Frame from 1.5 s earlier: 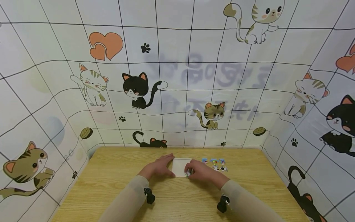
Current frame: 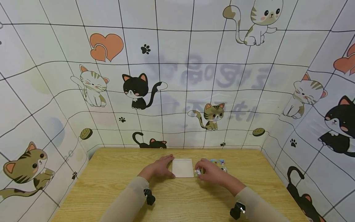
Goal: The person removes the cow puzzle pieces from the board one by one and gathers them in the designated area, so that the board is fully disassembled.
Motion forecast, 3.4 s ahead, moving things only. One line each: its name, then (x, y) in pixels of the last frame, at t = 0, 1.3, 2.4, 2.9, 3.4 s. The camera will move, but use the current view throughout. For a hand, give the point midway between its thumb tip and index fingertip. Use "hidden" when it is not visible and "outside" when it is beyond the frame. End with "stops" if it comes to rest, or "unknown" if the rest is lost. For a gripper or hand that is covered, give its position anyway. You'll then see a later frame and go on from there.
small cow puzzle piece: (198, 172) (219, 174) (227, 176) stops
right hand: (199, 174) (220, 175) (227, 179) stops

